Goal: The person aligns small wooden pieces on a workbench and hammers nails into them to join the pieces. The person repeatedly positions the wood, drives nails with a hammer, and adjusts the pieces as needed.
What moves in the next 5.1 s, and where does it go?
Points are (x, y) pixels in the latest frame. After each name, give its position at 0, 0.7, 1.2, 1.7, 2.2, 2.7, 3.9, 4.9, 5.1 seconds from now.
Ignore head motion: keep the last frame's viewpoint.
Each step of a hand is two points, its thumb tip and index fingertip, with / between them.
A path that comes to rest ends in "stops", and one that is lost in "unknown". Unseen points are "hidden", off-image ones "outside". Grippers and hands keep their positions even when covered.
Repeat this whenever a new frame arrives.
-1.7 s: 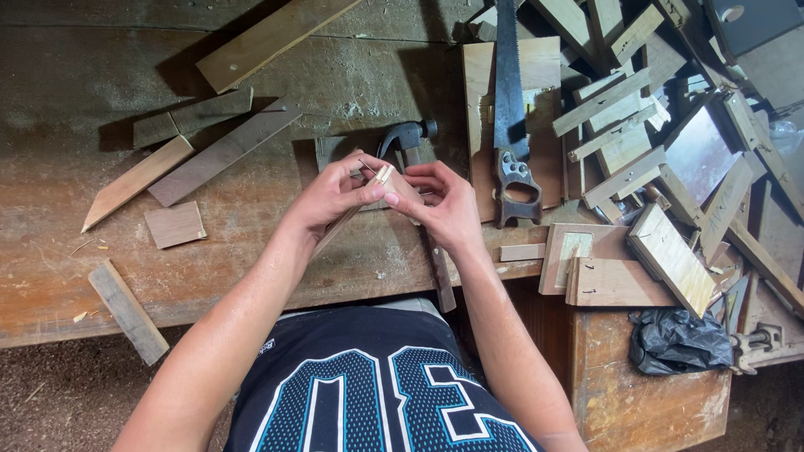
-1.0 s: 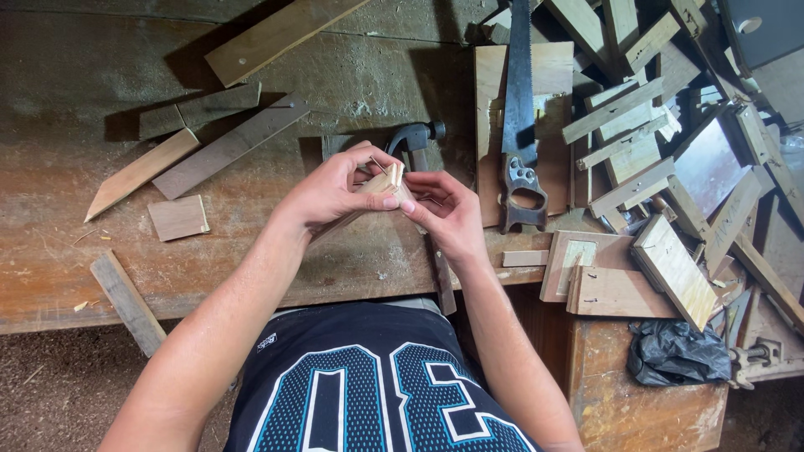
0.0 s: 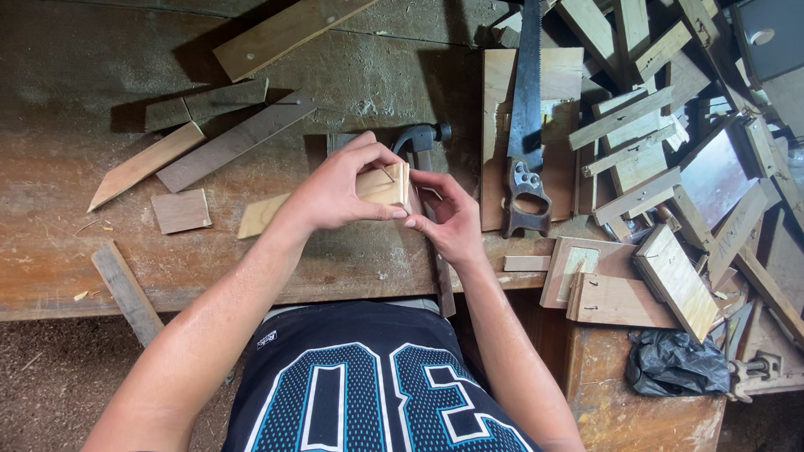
light wooden plank assembly: (352, 195) (272, 170) (270, 154) (273, 151) (269, 149) (270, 153) stops
claw hammer: (423, 157) (423, 157) (423, 157) (423, 157) (423, 157) (423, 157) (430, 168) (402, 157) (399, 156)
left hand: (401, 221)/(400, 171) (374, 206)/(378, 151) (366, 194)/(372, 146) stops
right hand: (404, 224)/(413, 172) (374, 203)/(387, 153) (370, 189)/(381, 141) (369, 187)/(378, 140) (369, 188)/(378, 143) (369, 188)/(378, 140) (427, 200)/(444, 190) (372, 189)/(387, 161) (370, 190)/(385, 156)

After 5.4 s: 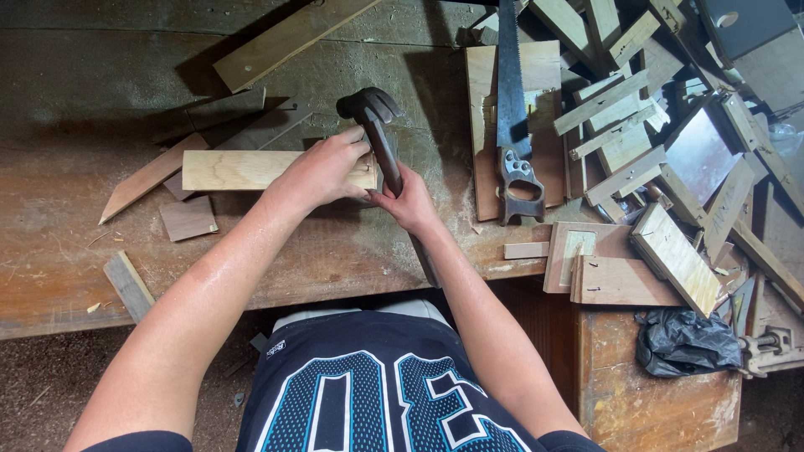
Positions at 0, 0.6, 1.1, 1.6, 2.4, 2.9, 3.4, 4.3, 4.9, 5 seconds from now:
claw hammer: (387, 161) (387, 156) (388, 156) (411, 165) (423, 200) (422, 204) (432, 202) (412, 205) (429, 196) (408, 203)
left hand: (367, 203)/(374, 150) (363, 201)/(372, 152) (362, 201)/(372, 153) (361, 200)/(368, 154) (363, 202)/(368, 158) (365, 201)/(372, 159) (367, 201)/(377, 155) (378, 191)/(390, 150) (364, 198)/(379, 154) (380, 188)/(384, 158)
right hand: (366, 196)/(379, 173) (370, 196)/(380, 168) (369, 196)/(381, 164) (392, 195)/(397, 171) (419, 236)/(416, 222) (419, 239)/(416, 222) (427, 239)/(427, 220) (417, 239)/(421, 232) (427, 235)/(426, 226) (416, 238)/(419, 234)

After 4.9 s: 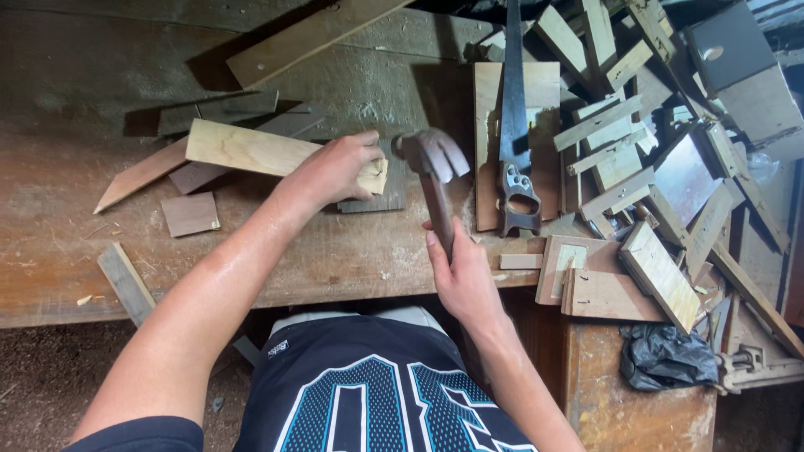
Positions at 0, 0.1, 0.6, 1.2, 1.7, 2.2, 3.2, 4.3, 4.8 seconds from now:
claw hammer: (437, 198) (415, 205) (435, 188) (421, 200) (443, 197) (416, 195) (416, 207) (420, 204) (437, 192)
left hand: (366, 200)/(382, 158) (383, 191)/(388, 163) (367, 199)/(387, 156) (394, 174)/(390, 147) (369, 199)/(385, 157) (372, 187)/(392, 165) (375, 197)/(390, 164) (396, 179)/(396, 146) (365, 199)/(380, 158)
right hand: (432, 236)/(429, 229) (420, 239)/(421, 236) (430, 232)/(434, 233) (428, 238)/(432, 243) (437, 237)/(440, 229) (420, 229)/(431, 228) (421, 239)/(433, 240) (426, 238)/(437, 237) (437, 236)/(446, 233)

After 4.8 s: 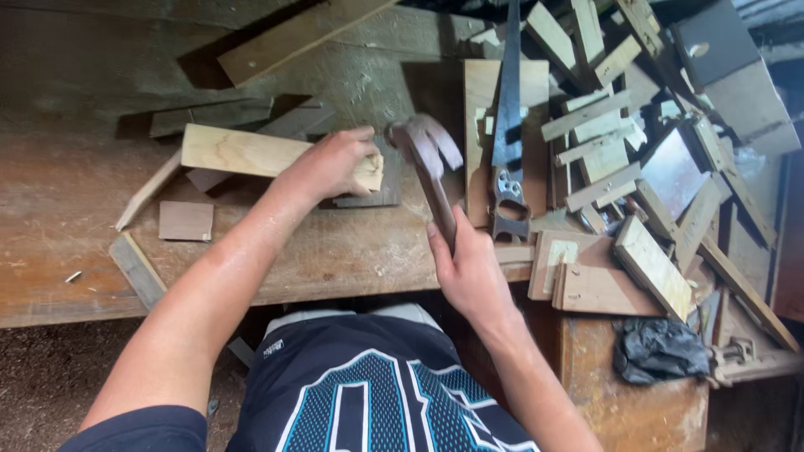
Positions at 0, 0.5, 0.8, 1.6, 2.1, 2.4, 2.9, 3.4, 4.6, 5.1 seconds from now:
claw hammer: (435, 188) (411, 201) (429, 195) (420, 195) (420, 189) (429, 190) (422, 191) (420, 201) (412, 198) (418, 189)
right hand: (435, 233)/(443, 229) (415, 233)/(426, 230) (426, 232)/(433, 229) (418, 231)/(428, 235) (415, 221)/(421, 222) (421, 221)/(427, 222) (415, 226)/(420, 225) (419, 236)/(425, 236) (415, 231)/(423, 230) (403, 228)/(413, 216)

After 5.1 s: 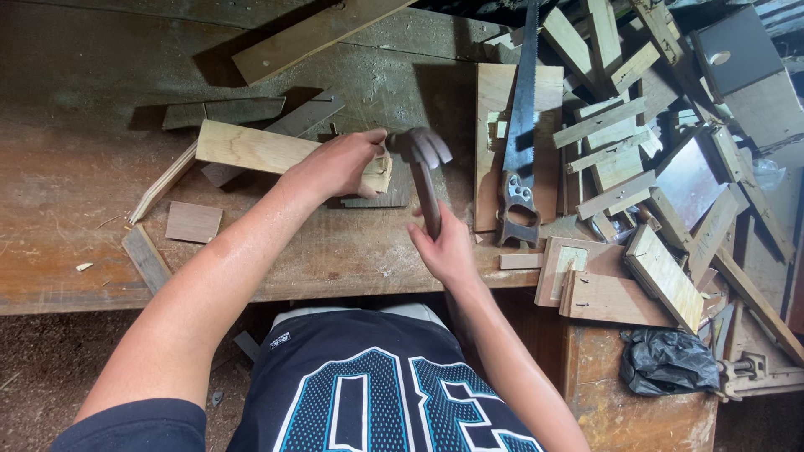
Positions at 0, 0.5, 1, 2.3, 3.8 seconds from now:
claw hammer: (426, 186) (401, 164) (396, 164) (393, 157) (394, 155)
right hand: (409, 225)/(420, 214) (374, 203)/(386, 173) (377, 201)/(384, 175) (376, 195)/(384, 171) (376, 193)/(384, 165)

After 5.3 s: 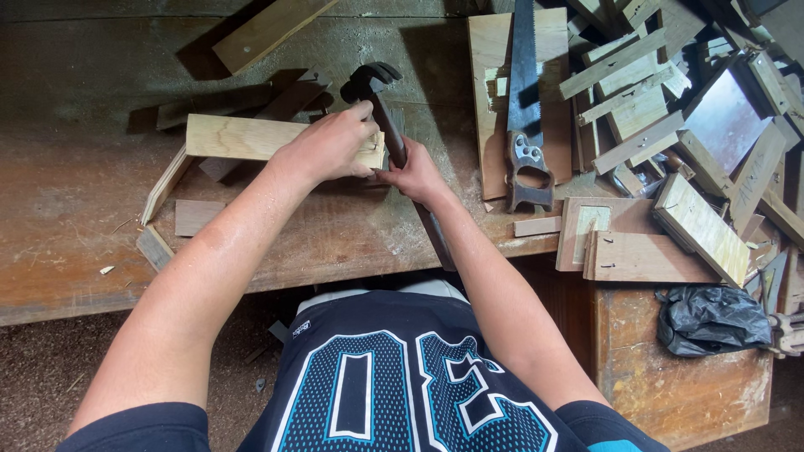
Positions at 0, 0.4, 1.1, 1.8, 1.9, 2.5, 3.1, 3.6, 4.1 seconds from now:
claw hammer: (391, 134) (392, 135) (406, 137) (430, 170) (426, 170) (416, 180) (419, 182) (422, 178) (446, 163)
left hand: (365, 179)/(371, 133) (368, 180)/(371, 134) (367, 179)/(372, 135) (371, 177)/(368, 138) (373, 174)/(367, 141) (371, 180)/(387, 136) (369, 176)/(383, 137) (382, 152)/(385, 140) (368, 181)/(377, 133)
right hand: (378, 177)/(384, 150) (379, 175)/(384, 150) (385, 182)/(393, 144) (429, 205)/(428, 191) (426, 206)/(426, 188) (420, 213)/(430, 201) (421, 215)/(429, 212) (430, 221)/(434, 220) (441, 208)/(442, 199)

